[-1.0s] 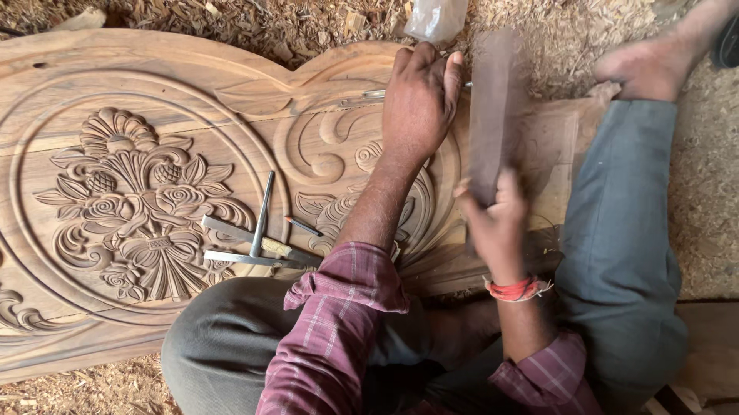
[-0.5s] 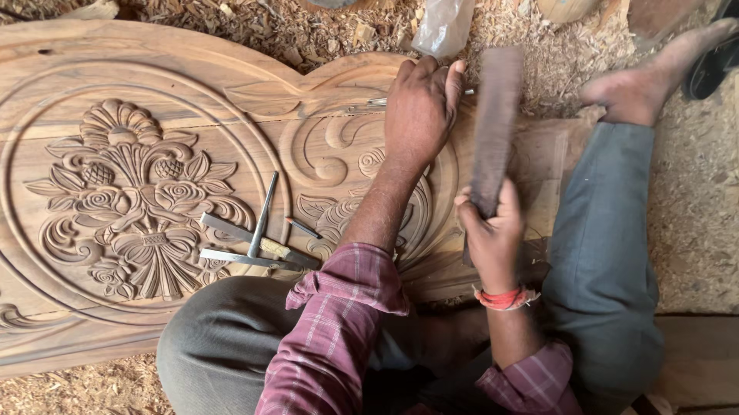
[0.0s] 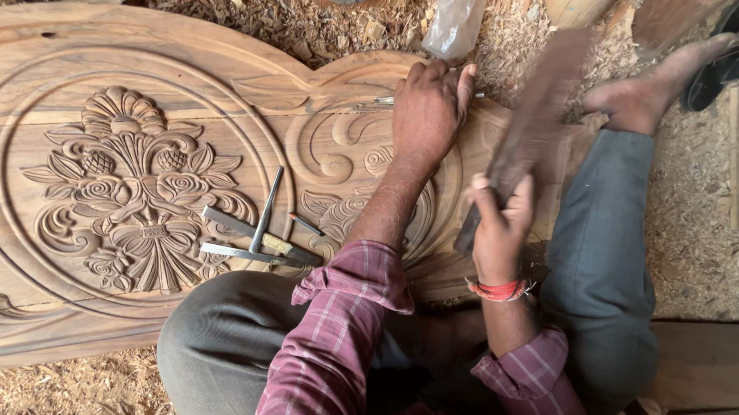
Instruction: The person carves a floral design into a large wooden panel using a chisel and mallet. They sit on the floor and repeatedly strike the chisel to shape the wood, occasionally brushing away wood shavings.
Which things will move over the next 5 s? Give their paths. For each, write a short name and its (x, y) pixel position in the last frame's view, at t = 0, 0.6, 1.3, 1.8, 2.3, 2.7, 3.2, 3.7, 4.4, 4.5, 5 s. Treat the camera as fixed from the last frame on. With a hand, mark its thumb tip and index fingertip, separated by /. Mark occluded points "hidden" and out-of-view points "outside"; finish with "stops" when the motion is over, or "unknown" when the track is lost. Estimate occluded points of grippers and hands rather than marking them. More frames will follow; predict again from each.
long dark wooden mallet: (525, 136) (522, 133) (547, 124) (493, 125) (504, 115) (500, 110) (567, 122) (555, 120) (528, 111) (528, 113) (492, 99)
thin metal carving chisel: (427, 98) (426, 97) (423, 94) (423, 92) (417, 91) (415, 89) (422, 90) (422, 91) (418, 89) stops
left hand: (472, 74)/(452, 90) (471, 68)/(453, 70) (465, 62)/(449, 71) (462, 59)/(446, 74) (457, 56)/(441, 66) (450, 52)/(437, 66) (481, 57)/(460, 67) (463, 58)/(446, 67) (453, 51)/(441, 65) stops
right hand: (480, 179)/(497, 166) (473, 179)/(489, 161) (492, 169)/(507, 156) (473, 174)/(486, 153) (478, 167)/(489, 159) (478, 165)/(487, 149) (509, 165)/(534, 149) (505, 164)/(524, 151) (490, 148)/(506, 132) (488, 144)/(507, 131) (476, 146)/(492, 123)

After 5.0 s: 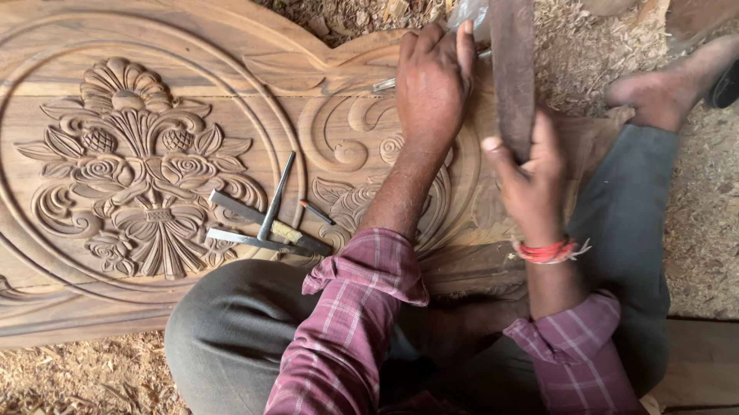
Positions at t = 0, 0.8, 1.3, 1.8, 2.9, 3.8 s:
long dark wooden mallet: (515, 86) (524, 82) (544, 87) (539, 71) (511, 188) (480, 163)
thin metal carving chisel: (432, 70) (429, 64) (428, 61) (422, 56) hidden (328, 160)
left hand: (472, 30)/(459, 44) (469, 27)/(449, 35) (457, 23)/(442, 17) (445, 20)/(435, 24) outside (299, 153)/(303, 135)
right hand: (494, 136)/(513, 112) (496, 124)/(510, 113) (507, 117)/(521, 104) (507, 113)/(521, 91) (495, 214)/(494, 208) (455, 180)/(466, 173)

